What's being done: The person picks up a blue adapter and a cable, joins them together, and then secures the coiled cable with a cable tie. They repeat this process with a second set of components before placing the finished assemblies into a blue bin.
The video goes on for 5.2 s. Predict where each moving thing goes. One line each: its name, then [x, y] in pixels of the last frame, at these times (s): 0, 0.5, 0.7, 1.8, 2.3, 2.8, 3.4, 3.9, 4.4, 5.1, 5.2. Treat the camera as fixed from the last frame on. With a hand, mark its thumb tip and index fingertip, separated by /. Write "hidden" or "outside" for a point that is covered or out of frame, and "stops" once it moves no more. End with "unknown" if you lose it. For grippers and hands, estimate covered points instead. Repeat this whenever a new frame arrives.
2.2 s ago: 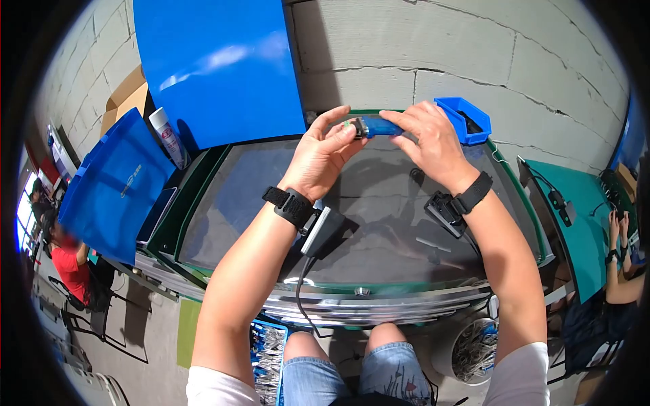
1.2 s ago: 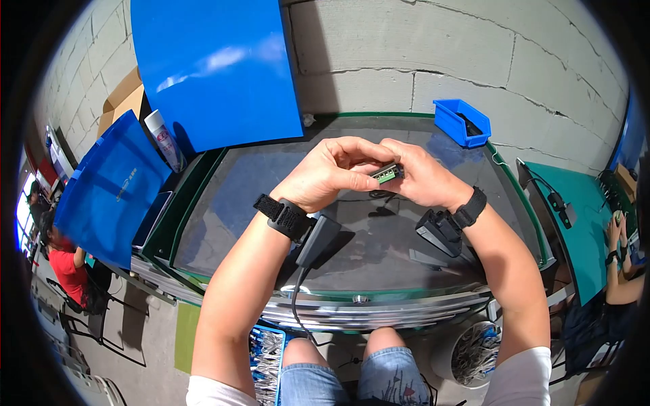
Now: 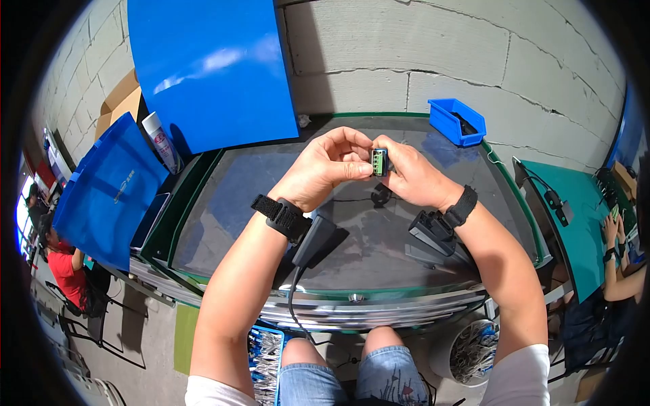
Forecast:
blue serial adapter with coiled silver cable: [384, 165] [384, 166] [388, 159] [378, 146] [373, 150] [372, 150] [394, 135] [382, 152] stops
small green terminal block board: [379, 162] [396, 170] [400, 168] [353, 140] [346, 143] [346, 144] [338, 136] [352, 147] [356, 150] stops
left hand: [370, 169]/[369, 143] [366, 160]/[367, 147] [365, 160]/[363, 153] [356, 141]/[352, 127] [353, 143]/[351, 135] [350, 137]/[352, 134] [328, 122]/[341, 118] [341, 129]/[362, 128] [342, 133]/[364, 129] [345, 139]/[364, 130] [345, 139]/[365, 131]
right hand: [386, 171]/[376, 155] [374, 177]/[371, 163] [382, 168]/[380, 159] [383, 159]/[378, 137] [378, 163]/[375, 141] [378, 163]/[382, 148] [389, 151]/[386, 133] [381, 167]/[367, 149] stops

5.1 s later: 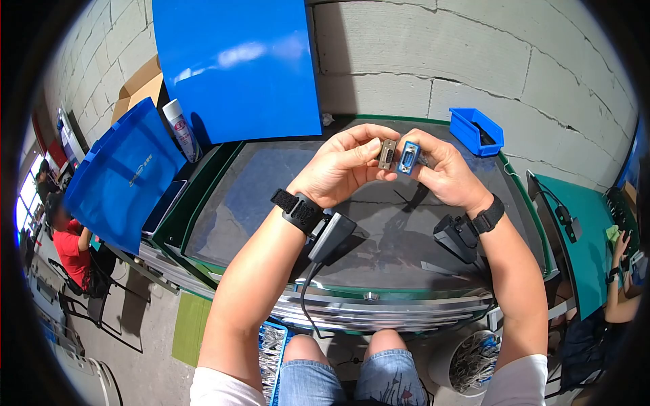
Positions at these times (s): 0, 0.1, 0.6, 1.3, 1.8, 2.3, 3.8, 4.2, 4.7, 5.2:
blue serial adapter with coiled silver cable: [410, 157] [410, 158] [409, 159] [408, 157] [409, 153] [408, 151] [397, 144] [392, 142] [391, 160] [391, 160]
small green terminal block board: [387, 154] [387, 154] [389, 155] [388, 151] [385, 145] [380, 140] [357, 125] [346, 116] [342, 122] [336, 108]
left hand: [377, 140]/[394, 133] [377, 140]/[395, 134] [381, 139]/[394, 133] [384, 143]/[391, 132] [384, 143]/[384, 127] [382, 140]/[378, 127] [374, 134]/[369, 119] [363, 122]/[361, 116] [352, 122]/[355, 124] [370, 128]/[378, 125]
right hand: [412, 170]/[397, 153] [411, 170]/[397, 153] [407, 171]/[397, 153] [409, 167]/[398, 152] [410, 164]/[402, 143] [407, 164]/[402, 141] [408, 161]/[408, 147] [403, 163]/[406, 145] [406, 167]/[397, 161] [402, 153]/[392, 152]

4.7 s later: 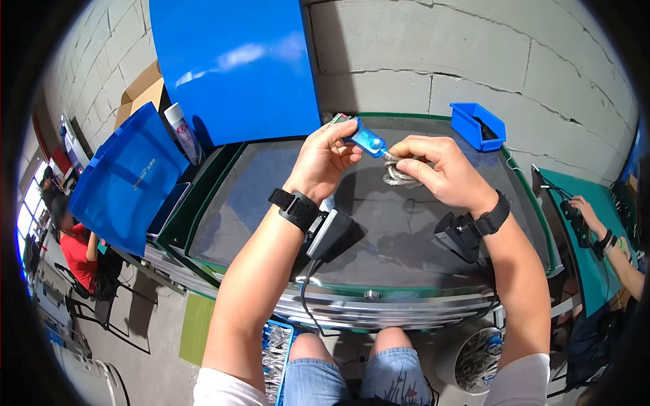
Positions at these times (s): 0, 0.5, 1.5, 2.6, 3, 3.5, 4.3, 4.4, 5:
blue serial adapter with coiled silver cable: [388, 157] [388, 157] [403, 161] [400, 162] [400, 165] [402, 165] [399, 171] [398, 170] [400, 161]
small green terminal block board: [338, 121] [331, 107] [413, 71] hidden hidden hidden hidden hidden hidden
left hand: [348, 121]/[351, 122] [365, 126]/[374, 123] [393, 156]/[388, 139] [385, 156]/[388, 133] [383, 155]/[383, 135] [387, 156]/[385, 135] [382, 148]/[376, 146] [380, 147]/[375, 146] [375, 138]/[373, 142]
right hand: [402, 164]/[394, 158] [398, 150]/[388, 150] [405, 139]/[400, 132] [411, 136]/[397, 128] [403, 144]/[396, 132] [407, 145]/[400, 133] [398, 149]/[393, 145] [402, 145]/[393, 138] [392, 171]/[380, 140]

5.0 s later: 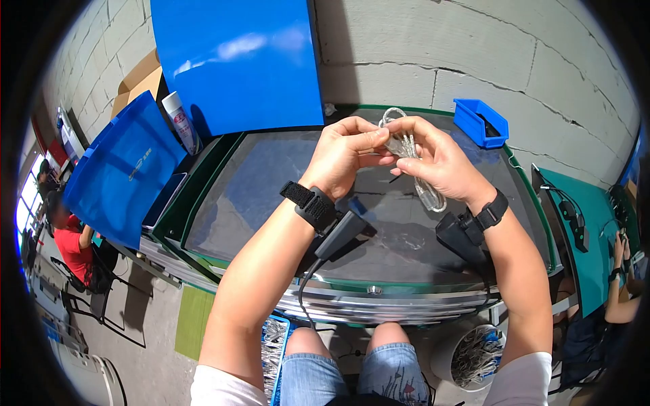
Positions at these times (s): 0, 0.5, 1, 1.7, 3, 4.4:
blue serial adapter with coiled silver cable: [408, 154] [410, 151] [406, 132] [359, 131] [357, 130] [360, 124]
left hand: [383, 130]/[380, 133] [385, 131]/[383, 136] [373, 121]/[377, 129] [375, 113]/[375, 121] [377, 130]/[374, 129] [393, 155]/[385, 126]
right hand: [400, 163]/[388, 132] [408, 165]/[394, 130] [418, 132]/[416, 117] [400, 174]/[400, 160] [408, 150]/[404, 137] [406, 146]/[406, 144]

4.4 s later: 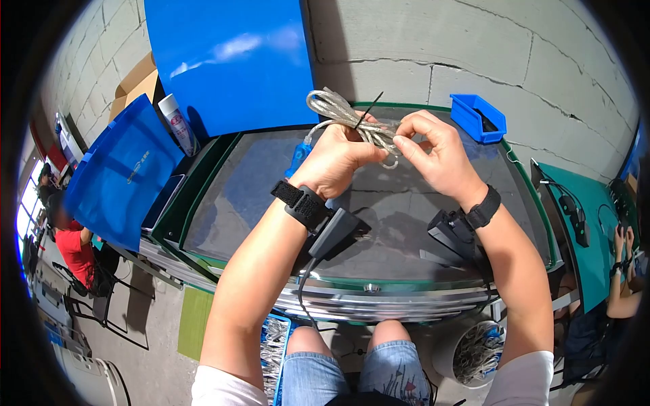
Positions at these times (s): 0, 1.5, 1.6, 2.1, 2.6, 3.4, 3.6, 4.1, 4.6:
blue serial adapter with coiled silver cable: [352, 122] [356, 121] [357, 121] [361, 121] [357, 117] [367, 132] [396, 168] [412, 152] [535, 222]
small green terminal block board: hidden hidden hidden hidden hidden hidden [308, 167] [381, 169] [462, 176]
left hand: [386, 152]/[378, 123] [381, 141]/[379, 122] [383, 145]/[383, 123] [386, 147]/[382, 120] [386, 140]/[382, 116] [375, 118]/[387, 134] [413, 173]/[413, 189] [406, 167]/[407, 167] [426, 202]/[425, 197]
right hand: [399, 143]/[400, 140] [404, 154]/[398, 142] [410, 141]/[402, 132] [417, 136]/[402, 134] [395, 155]/[398, 126] [406, 133]/[394, 133] [400, 134]/[383, 145] [405, 139]/[401, 123] [535, 222]/[526, 200]

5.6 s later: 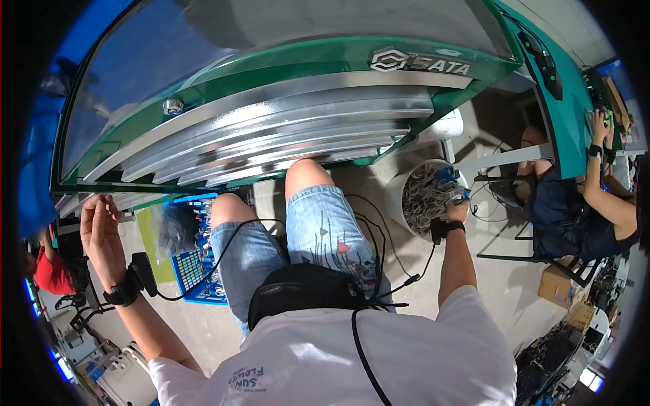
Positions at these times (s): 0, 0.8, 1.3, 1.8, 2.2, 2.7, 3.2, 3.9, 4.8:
blue serial adapter with coiled silver cable: [454, 199] [434, 185] hidden hidden hidden hidden hidden hidden hidden
blue serial adapter with terminal board and coiled cable: hidden hidden [219, 275] [177, 270] hidden hidden hidden hidden hidden
left hand: [99, 209]/[101, 197] [190, 270]/[191, 273] [227, 263]/[232, 268] [174, 265]/[176, 264] [48, 230]/[37, 210] unknown
right hand: [448, 201]/[460, 201] [467, 211]/[477, 202] [427, 178]/[421, 165] [352, 166]/[341, 160] [174, 193]/[118, 201] unknown

